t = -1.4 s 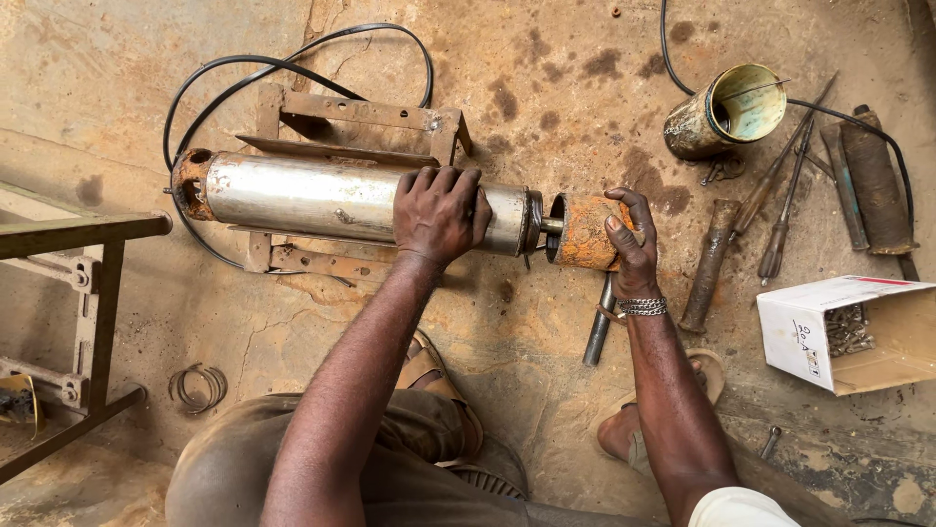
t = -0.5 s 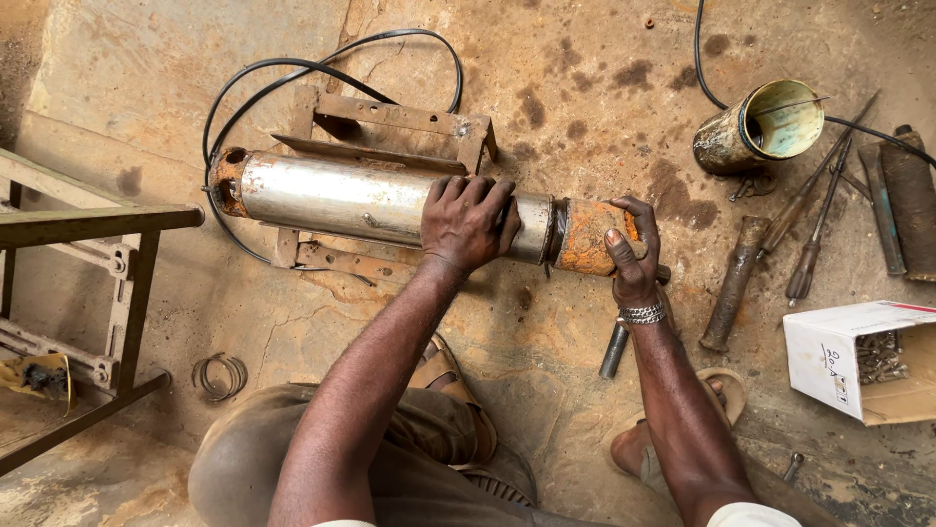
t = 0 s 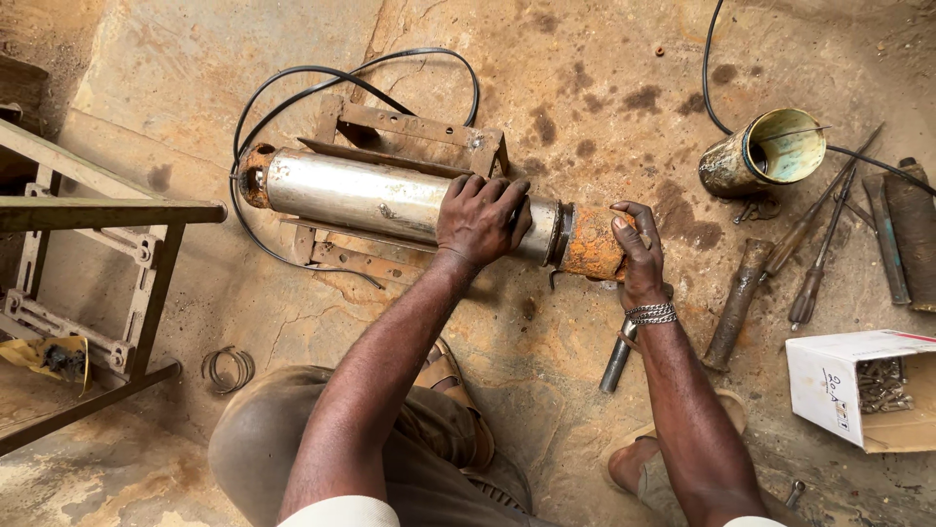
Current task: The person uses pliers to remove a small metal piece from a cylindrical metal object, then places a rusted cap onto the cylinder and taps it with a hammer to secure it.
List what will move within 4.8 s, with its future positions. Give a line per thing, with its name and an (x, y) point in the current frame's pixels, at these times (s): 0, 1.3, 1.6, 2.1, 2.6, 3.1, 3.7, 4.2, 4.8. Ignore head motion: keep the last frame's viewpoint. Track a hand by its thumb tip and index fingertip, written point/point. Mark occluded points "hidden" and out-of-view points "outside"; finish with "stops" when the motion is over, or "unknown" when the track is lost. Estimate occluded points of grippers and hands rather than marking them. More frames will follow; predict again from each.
left hand: (528, 207)/(521, 179) (566, 278)/(579, 195) (566, 275)/(583, 196) (558, 269)/(577, 193) (559, 257)/(584, 195) (563, 252)/(585, 193) (569, 274)/(581, 198) (562, 244)/(587, 193) (570, 253)/(589, 195)
right hand: (612, 224)/(616, 208) (581, 262)/(612, 207) (601, 208)/(598, 197) (584, 279)/(660, 193) (612, 208)/(607, 207) (589, 277)/(616, 212) (618, 258)/(634, 186) (618, 192)/(623, 172) (625, 201)/(613, 182)

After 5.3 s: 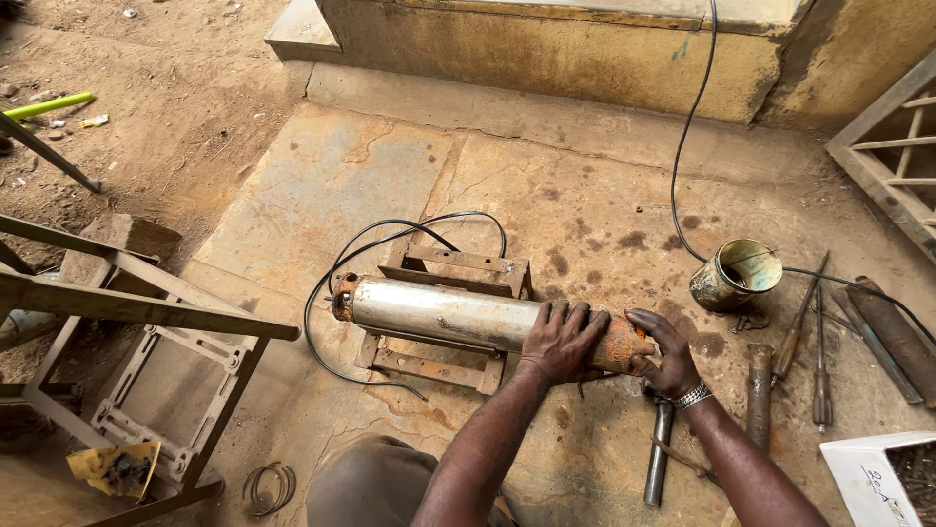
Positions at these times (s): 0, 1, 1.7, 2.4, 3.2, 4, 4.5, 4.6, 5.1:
right hand: (622, 353)/(621, 307) (611, 366)/(618, 299) (609, 373)/(626, 306) (617, 361)/(619, 306) (623, 356)/(627, 301) (620, 367)/(624, 305) (624, 310)/(613, 333) (640, 309)/(627, 304) (620, 361)/(634, 301)

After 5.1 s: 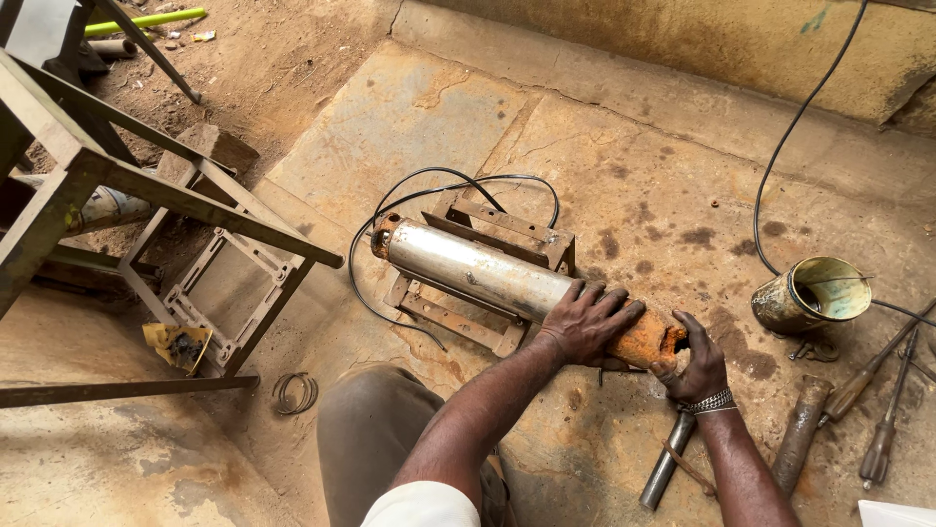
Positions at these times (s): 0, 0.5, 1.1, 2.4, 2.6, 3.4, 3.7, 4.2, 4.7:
left hand: (627, 370)/(640, 301) (624, 364)/(644, 300) (618, 372)/(639, 303) (620, 369)/(635, 301) (619, 368)/(634, 301) (612, 363)/(633, 303) (604, 369)/(632, 308) (612, 359)/(639, 306) (613, 371)/(638, 308)
right hand: (645, 356)/(677, 298) (665, 350)/(672, 300) (662, 329)/(684, 297) (630, 363)/(649, 309) (632, 338)/(651, 299) (629, 374)/(662, 304) (644, 328)/(655, 320) (620, 364)/(652, 305) (665, 297)/(658, 294)

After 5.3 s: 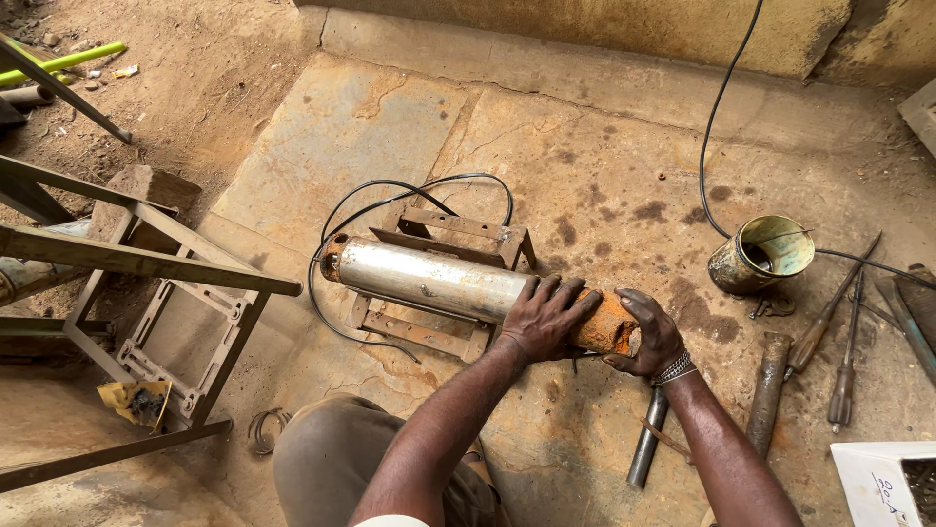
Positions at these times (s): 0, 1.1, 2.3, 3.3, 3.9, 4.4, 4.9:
right hand: (597, 357)/(620, 297) (607, 283)/(607, 285) (596, 353)/(612, 297) (607, 279)/(608, 280) (605, 325)/(606, 291) (648, 310)/(642, 277) (610, 281)/(604, 286)

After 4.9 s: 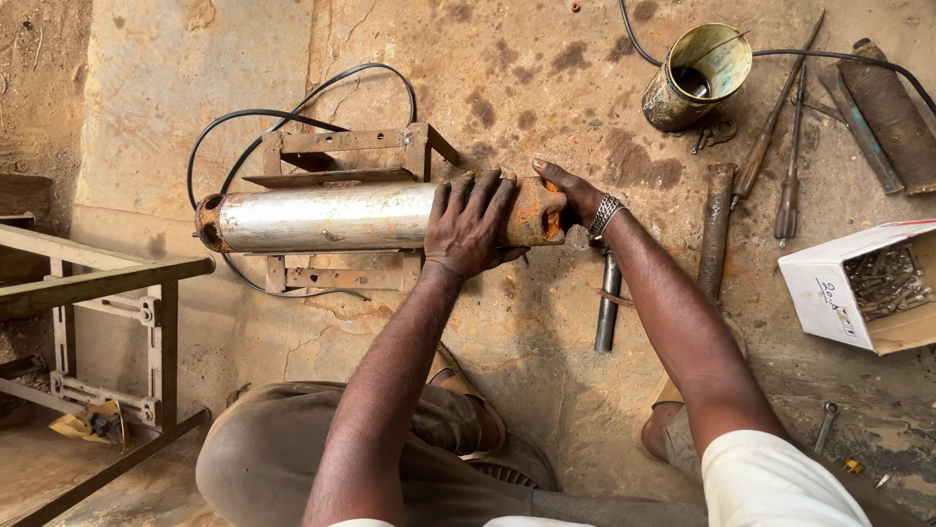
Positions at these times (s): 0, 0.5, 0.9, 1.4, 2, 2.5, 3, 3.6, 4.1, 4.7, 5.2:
rusted orange cap: (535, 211) (535, 211) (538, 212) (538, 210) (519, 209) (523, 203) (525, 197) (525, 197) (525, 197) (527, 195) (528, 190)
metal-handled hammer: (610, 290) (610, 290) (610, 290) (610, 290) (610, 290) (610, 290) (610, 290) (651, 267) (881, 226) (662, 204) (637, 170)
rusty pliers: (619, 300) (619, 300) (619, 300) (619, 300) (619, 300) (627, 302) (636, 303) (655, 294) (673, 285) stops
left hand: (526, 256)/(509, 177) (528, 256)/(512, 179) (528, 253)/(512, 178) (514, 242)/(529, 189) (466, 246)/(481, 168) (480, 236)/(474, 171) (471, 231)/(483, 160) (545, 230)/(451, 199) (577, 275)/(512, 236) (505, 231)/(517, 193) (497, 210)/(502, 185)
right hand: (533, 156)/(533, 159) (536, 187)/(534, 173) (550, 151)/(534, 160) (536, 174)/(536, 169) (535, 212)/(529, 174) (544, 181)/(537, 164) (604, 253)/(646, 239) (624, 244)/(645, 240) (861, 242)/(863, 213) (643, 210)/(651, 189) (602, 156)/(601, 144)

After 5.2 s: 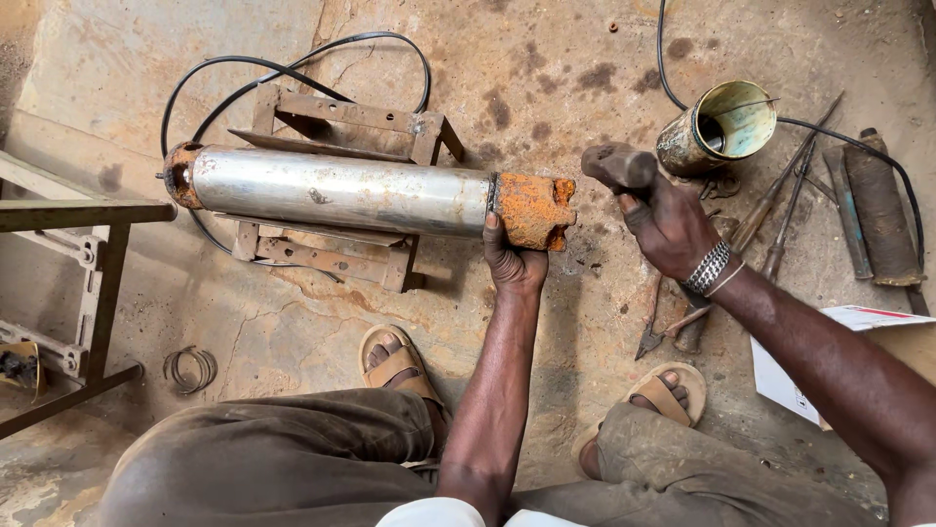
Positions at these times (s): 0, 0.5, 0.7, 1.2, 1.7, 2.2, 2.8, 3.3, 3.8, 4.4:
metal-handled hammer: (654, 220) (635, 232) (649, 226) (660, 280) (627, 275) (635, 291) (636, 280) (639, 270) (650, 274) (646, 279)
left hand: (495, 221)/(503, 193) (491, 223)/(508, 198) (489, 224)/(498, 197) (482, 242)/(503, 205) (486, 225)/(501, 193) (489, 229)/(500, 193) (487, 230)/(503, 196) (488, 229)/(502, 194) (482, 230)/(501, 185) (483, 211)/(491, 189)
right hand: (617, 193)/(616, 179) (604, 208)/(613, 214) (614, 199)/(613, 208) (622, 270)/(627, 258) (611, 272)/(602, 248) (601, 282)/(600, 271) (600, 270)/(594, 257) (605, 259)/(602, 234) (624, 274)/(636, 254) (612, 272)/(622, 249)

